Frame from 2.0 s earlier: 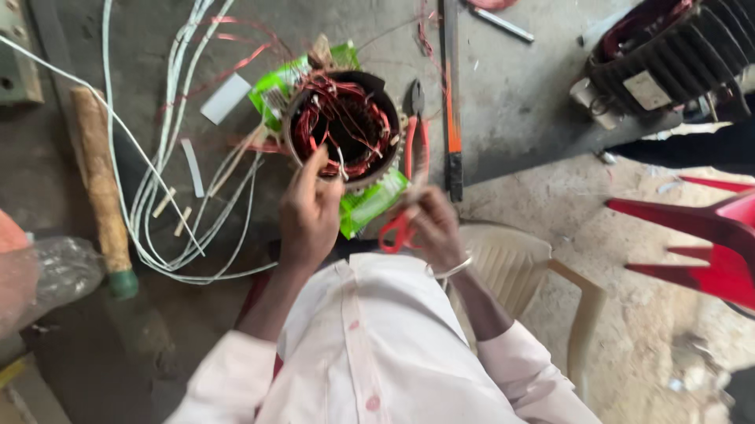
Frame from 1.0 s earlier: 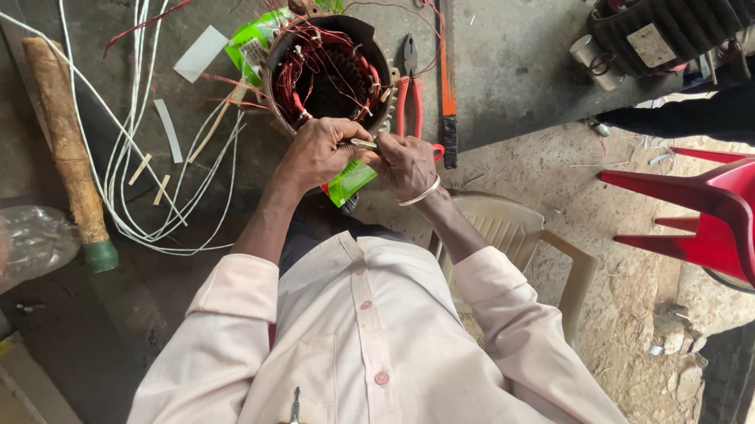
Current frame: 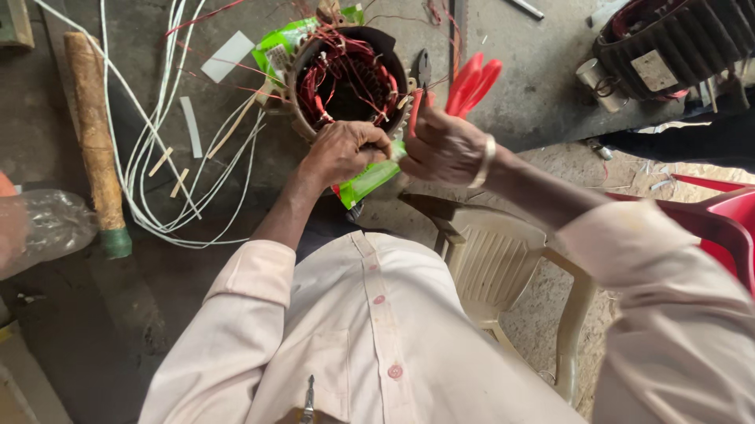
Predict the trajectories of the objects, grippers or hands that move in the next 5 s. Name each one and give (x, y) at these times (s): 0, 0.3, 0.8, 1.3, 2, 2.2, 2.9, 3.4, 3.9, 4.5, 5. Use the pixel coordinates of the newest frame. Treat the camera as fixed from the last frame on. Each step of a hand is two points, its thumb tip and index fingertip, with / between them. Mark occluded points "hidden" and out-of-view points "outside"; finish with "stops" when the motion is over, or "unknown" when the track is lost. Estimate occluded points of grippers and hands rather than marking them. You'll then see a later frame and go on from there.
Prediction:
red-handled scissors: (448, 112) (454, 119) (384, 195) (409, 171) (456, 111) (452, 106) (438, 200) (427, 206) (452, 159) (433, 194) (424, 191)
right hand: (401, 169)/(417, 154) (405, 168)/(418, 157) (386, 148)/(375, 171) (379, 162)/(392, 170) (387, 172)/(404, 141) (405, 177)/(425, 148) (400, 178)/(418, 172) (461, 149)/(438, 174) (397, 178)/(424, 163) (410, 161)/(409, 162) (405, 159)/(406, 162)

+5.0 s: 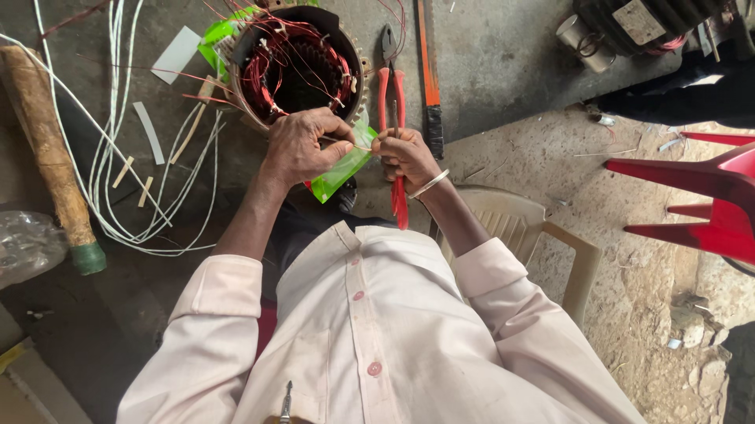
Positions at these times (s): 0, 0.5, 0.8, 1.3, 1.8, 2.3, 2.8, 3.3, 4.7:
red-handled scissors: (399, 177) (402, 175) (395, 169) (392, 146) (427, 145) (433, 112) (370, 176) (404, 165) (399, 193)
right hand: (375, 145)/(377, 148) (372, 142)/(373, 146) (370, 138)/(374, 142) (372, 115)/(369, 112) (379, 157)/(396, 150) (373, 171)/(394, 136) (350, 138)/(342, 146) (366, 157)/(381, 129) (385, 147)/(386, 129)

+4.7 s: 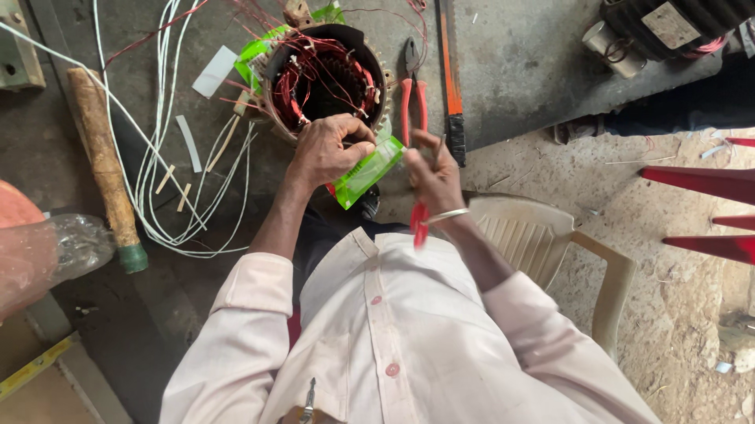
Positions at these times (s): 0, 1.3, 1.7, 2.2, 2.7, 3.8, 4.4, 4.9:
red-handled scissors: (421, 200) (418, 135) (441, 107) (457, 139) (407, 212) (427, 186) (386, 192) (427, 162)
right hand: (408, 155)/(409, 137) (368, 163)/(395, 145) (377, 157)/(406, 134) (401, 180)/(426, 158) (416, 152)/(411, 175) (412, 149)/(405, 141) (386, 135)/(382, 155) (375, 162)/(393, 149)

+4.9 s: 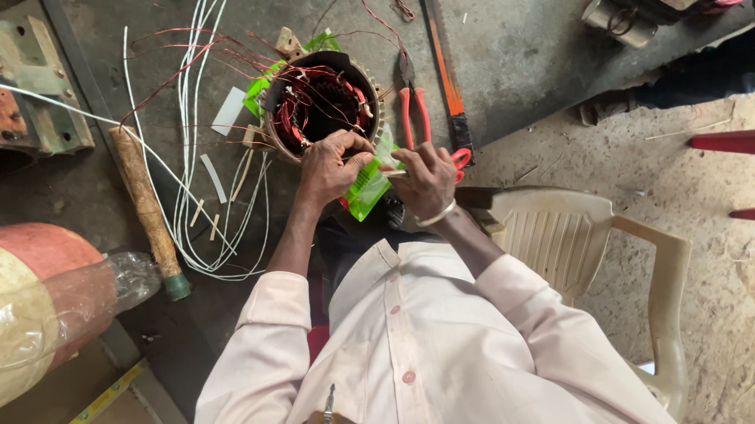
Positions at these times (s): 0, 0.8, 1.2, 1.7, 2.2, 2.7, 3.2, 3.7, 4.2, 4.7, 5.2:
red-handled scissors: (431, 166) (424, 169) (422, 196) (455, 146) (442, 178) (443, 194) (415, 231) (424, 234) (425, 176) (460, 109) (455, 178)
right hand: (380, 173)/(396, 158) (385, 182)/(387, 160) (402, 149)/(396, 160) (409, 166)/(422, 153) (411, 184)/(400, 159) (429, 166)/(429, 142) (427, 180)/(431, 165) (432, 188)/(433, 174) (387, 181)/(401, 177) (402, 184)/(412, 160) (410, 190)/(402, 164)

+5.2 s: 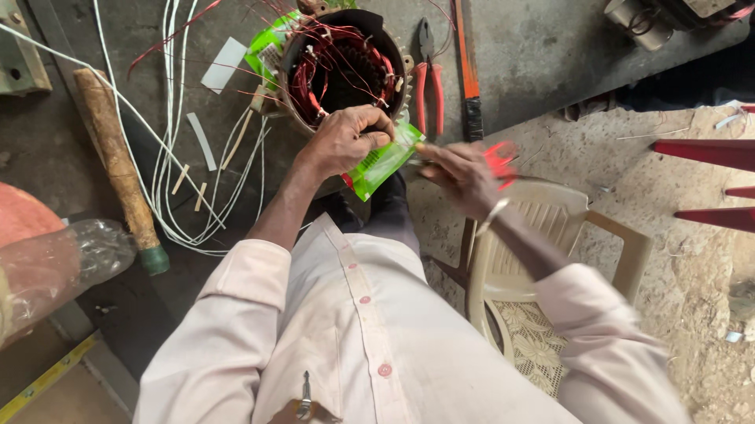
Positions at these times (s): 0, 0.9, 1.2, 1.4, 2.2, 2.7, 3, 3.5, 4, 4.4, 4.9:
red-handled scissors: (472, 165) (390, 198) (410, 218) (390, 189) (456, 99) (473, 134) (384, 201) (400, 220) (459, 212) (448, 162) (369, 215)
left hand: (386, 142)/(389, 133) (387, 137)/(388, 131) (389, 140)/(388, 135) (388, 140)/(388, 134) (377, 142)/(380, 136) (378, 141)/(381, 135) (380, 152)/(380, 145) (387, 158)/(385, 151) (393, 152)/(391, 149) (390, 146)/(388, 146) (364, 152)/(368, 147)
right hand: (423, 173)/(418, 145) (400, 157)/(400, 133) (417, 171)/(421, 157) (405, 139)/(397, 130) (388, 150)/(408, 136) (409, 166)/(423, 148) (389, 159)/(379, 173) (407, 167)/(392, 183) (454, 176)/(450, 177) (399, 153)/(411, 146) (356, 174)/(352, 186)

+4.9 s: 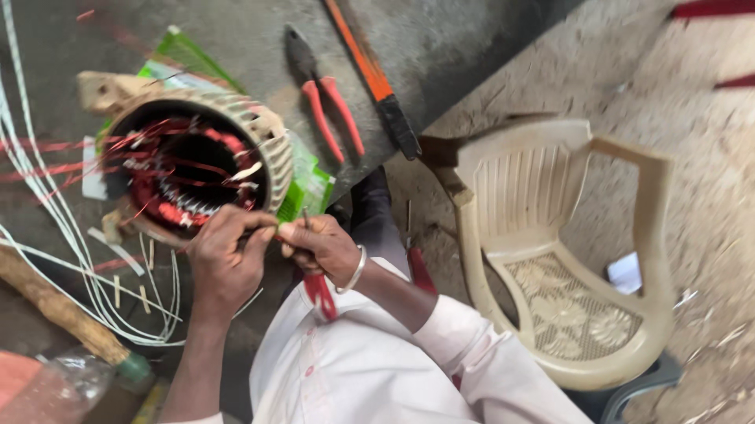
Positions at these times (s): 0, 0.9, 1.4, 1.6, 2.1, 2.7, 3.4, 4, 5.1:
red-handled scissors: (314, 269) (330, 226) (338, 191) (371, 161) (384, 232) (354, 256) (321, 262) (358, 222) (390, 245)
left hand: (267, 226)/(269, 220) (282, 217)/(276, 209) (282, 215)/(282, 207) (288, 213)/(288, 205) (291, 210)/(289, 198) (292, 211)/(284, 207) (297, 211)/(292, 204) (305, 197)/(302, 189) (310, 195)/(308, 185)
right hand: (283, 232)/(287, 243) (293, 214)/(306, 217) (295, 232)/(316, 208) (316, 235)/(331, 202) (347, 230)/(332, 199) (333, 203)/(330, 182) (305, 261)/(292, 236) (335, 237)/(324, 229) (379, 218)/(373, 219)

